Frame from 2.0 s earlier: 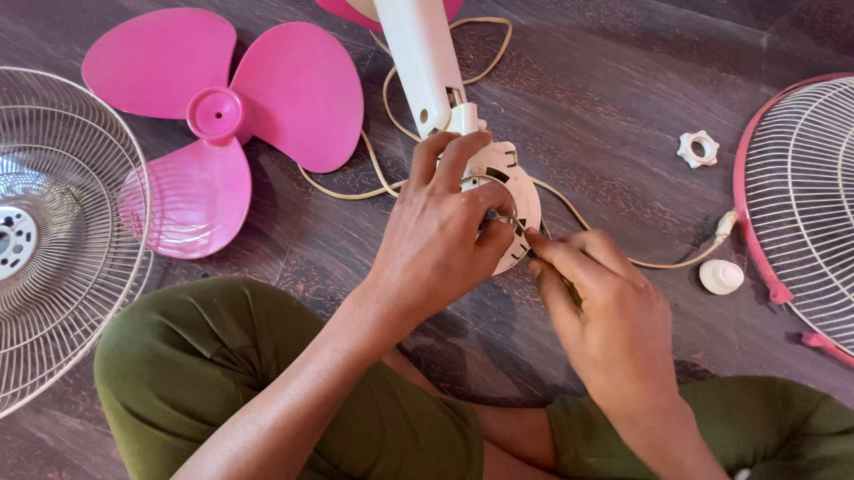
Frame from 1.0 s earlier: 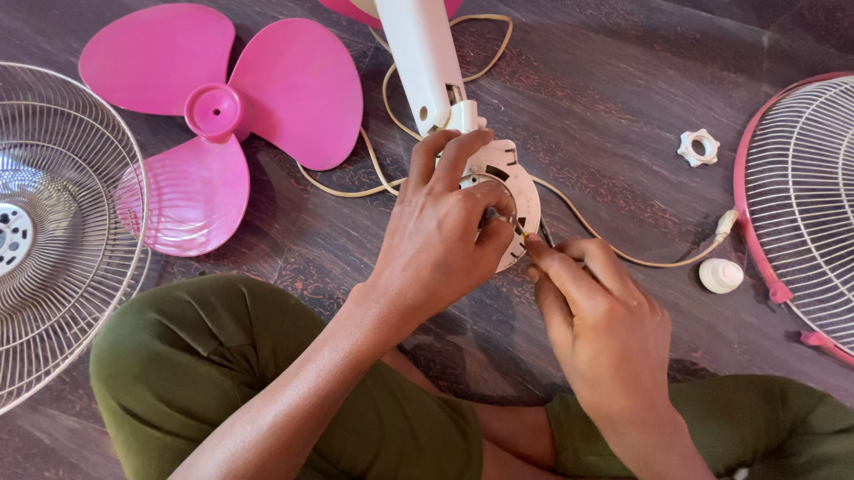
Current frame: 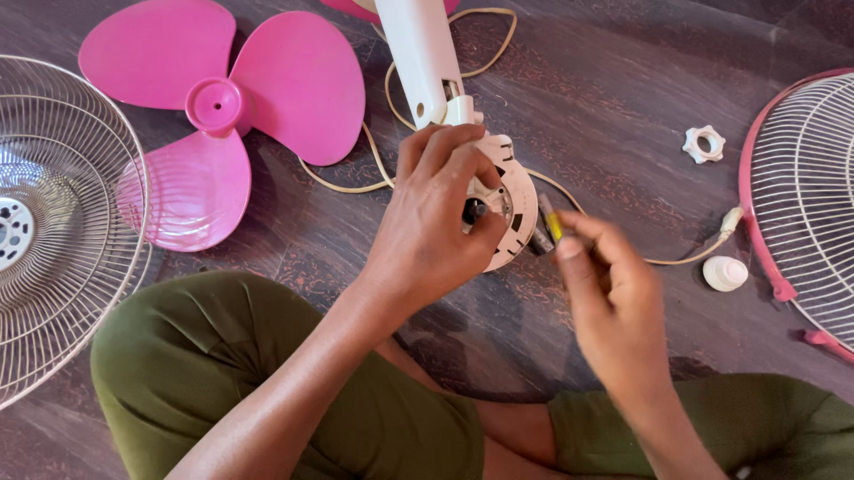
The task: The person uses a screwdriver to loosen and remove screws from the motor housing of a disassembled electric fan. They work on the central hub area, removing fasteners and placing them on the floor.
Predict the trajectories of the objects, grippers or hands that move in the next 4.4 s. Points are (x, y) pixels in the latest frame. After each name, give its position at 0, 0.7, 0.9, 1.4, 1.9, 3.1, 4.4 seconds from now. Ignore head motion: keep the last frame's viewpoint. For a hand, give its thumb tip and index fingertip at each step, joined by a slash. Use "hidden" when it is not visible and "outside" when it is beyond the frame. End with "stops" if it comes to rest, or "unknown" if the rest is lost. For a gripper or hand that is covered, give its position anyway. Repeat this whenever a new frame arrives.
yellow tester screwdriver: (556, 231) (599, 245) (587, 239) (589, 228) (625, 238) (570, 249) (545, 256)
left hand: (486, 215)/(484, 185) (505, 222)/(510, 194) (502, 223)/(509, 195) (468, 233)/(506, 197) (467, 236)/(509, 172) (478, 234)/(502, 185) (478, 235)/(505, 186)
right hand: (561, 246)/(554, 217) (616, 240)/(605, 212) (586, 243)/(575, 218) (590, 250)/(579, 220) (598, 306)/(609, 189) (529, 254)/(550, 242) (504, 267)/(522, 243)

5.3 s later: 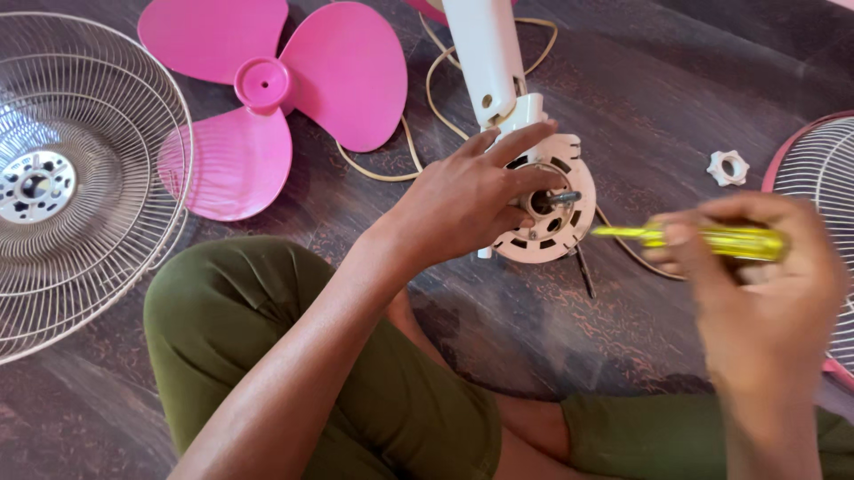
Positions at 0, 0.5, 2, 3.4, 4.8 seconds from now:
yellow tester screwdriver: (701, 239) (642, 239) (604, 245) stops
grey metal screwdriver shaft: (584, 271) (584, 271) hidden (620, 227) (583, 237)
right hand: (687, 227)/(708, 220) (616, 244)/(623, 235) (581, 256)/(589, 246) (590, 236)/(596, 217) (556, 240)/(562, 230)

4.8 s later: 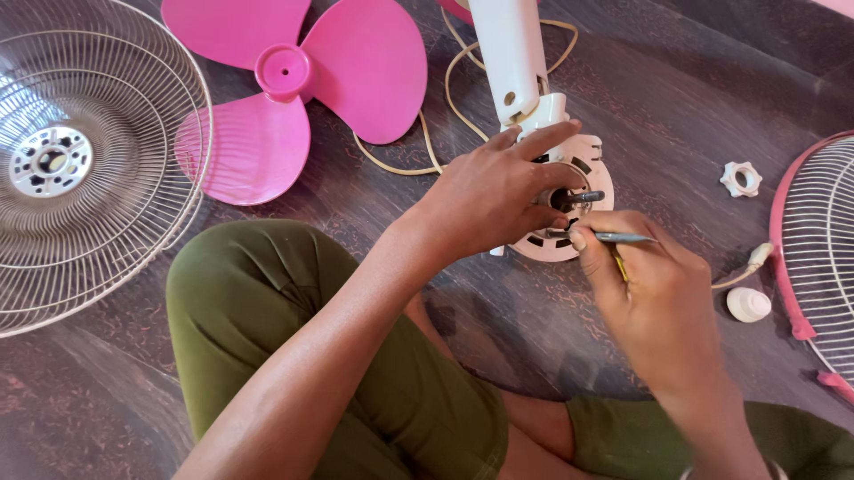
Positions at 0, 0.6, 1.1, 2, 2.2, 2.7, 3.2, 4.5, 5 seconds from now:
grey metal screwdriver shaft: (610, 237) (600, 238) (606, 237) (606, 242) (611, 242) (611, 249) (620, 246) (559, 232) (573, 228)
left hand: (562, 231)/(578, 187) (562, 229)/(579, 185) (562, 229)/(576, 189) (557, 229)/(573, 190) (555, 227)/(579, 185) stops
right hand: (580, 240)/(586, 230) (582, 240)/(583, 230) (601, 232)/(604, 231) (604, 271)/(592, 240) (605, 263)/(595, 237) (587, 249)/(596, 235) (624, 246)/(619, 221) (710, 240)/(625, 241) (703, 221)/(624, 240)

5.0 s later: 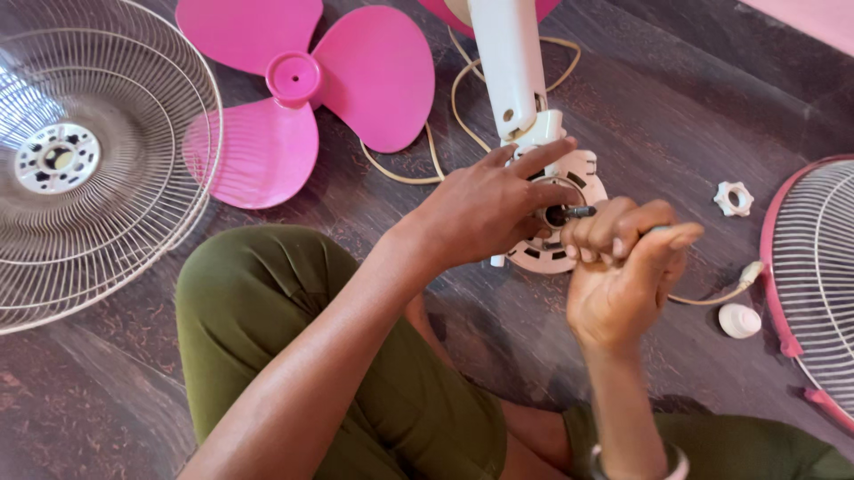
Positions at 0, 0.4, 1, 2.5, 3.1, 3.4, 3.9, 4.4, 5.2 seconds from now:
yellow tester screwdriver: hidden (611, 264) (611, 264) (611, 264) (611, 264) (611, 264) (605, 248) (697, 240) hidden
grey metal screwdriver shaft: (580, 243) (597, 240) (579, 242) (599, 290) (582, 294) (574, 296) (561, 299) stops
left hand: (545, 235)/(582, 196) (544, 232)/(579, 195) (547, 229)/(578, 189) (566, 251)/(571, 191) (562, 247)/(567, 200) (563, 246)/(567, 200) (556, 245)/(563, 198) (524, 233)/(579, 196) (528, 238)/(573, 196)
right hand: (697, 237)/(618, 252) (647, 230)/(633, 228) (725, 261)/(657, 262) (613, 233)/(616, 221) (554, 246)/(576, 229) (553, 250)/(564, 234) (598, 254)/(611, 236) (675, 258)/(688, 222) (620, 277)/(620, 251)

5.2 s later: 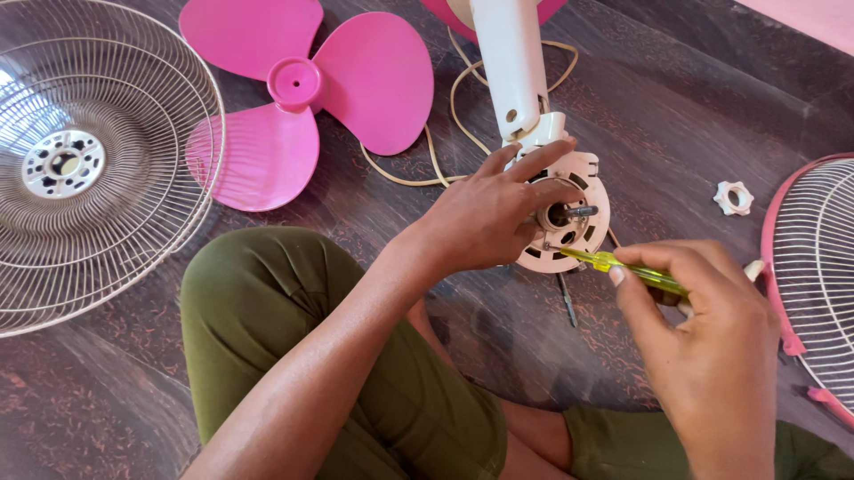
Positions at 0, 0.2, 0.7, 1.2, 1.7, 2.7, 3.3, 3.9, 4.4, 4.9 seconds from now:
yellow tester screwdriver: hidden hidden hidden hidden (465, 252) (486, 248) (476, 252) (462, 254) stops
left hand: (532, 239)/(578, 197) (530, 237)/(580, 198) (534, 232)/(582, 198) (536, 232)/(584, 196) (534, 229)/(579, 203) (538, 228)/(581, 197) (544, 226)/(586, 195) (545, 226)/(587, 198) (543, 226)/(587, 196) (544, 218)/(579, 197)
right hand: (624, 278)/(625, 252) (625, 278)/(625, 252) (602, 285)/(622, 267) (584, 280)/(608, 258) (621, 271)/(617, 257) (611, 265)/(617, 246) (609, 271)/(605, 247) (610, 275)/(599, 244) (610, 274)/(599, 241) (592, 269)/(605, 242)

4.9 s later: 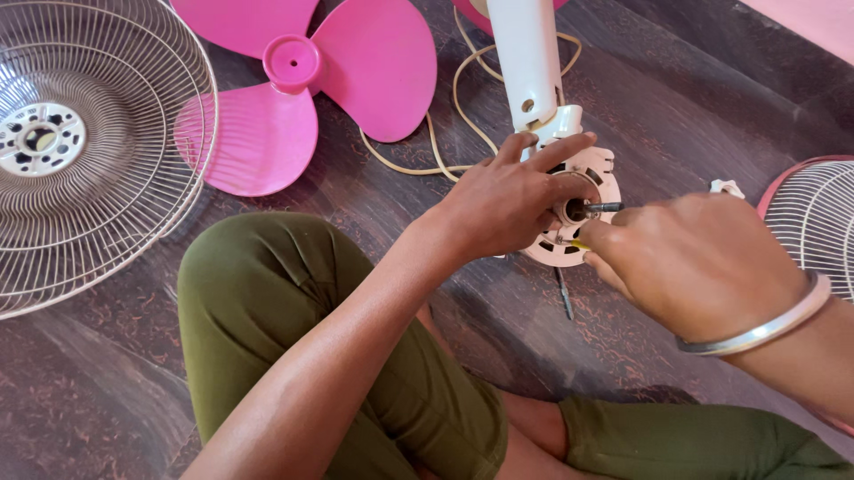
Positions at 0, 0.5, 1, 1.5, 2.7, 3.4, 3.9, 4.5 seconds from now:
yellow tester screwdriver: (578, 244) (578, 243) (576, 243) hidden (739, 246) (669, 257) (654, 257) (648, 259)
left hand: (552, 218)/(589, 198) (553, 221)/(596, 197) (553, 218)/(594, 193) (556, 218)/(598, 195) (560, 238)/(600, 203) (555, 229)/(608, 196) (558, 231)/(604, 198) (558, 233)/(602, 200)
right hand: (603, 269)/(614, 243) (631, 268)/(617, 251) (627, 264)/(618, 244) (619, 256)/(603, 236) (742, 262)/(724, 248) (641, 256)/(649, 239) (625, 263)/(631, 241) (608, 251)/(602, 248)

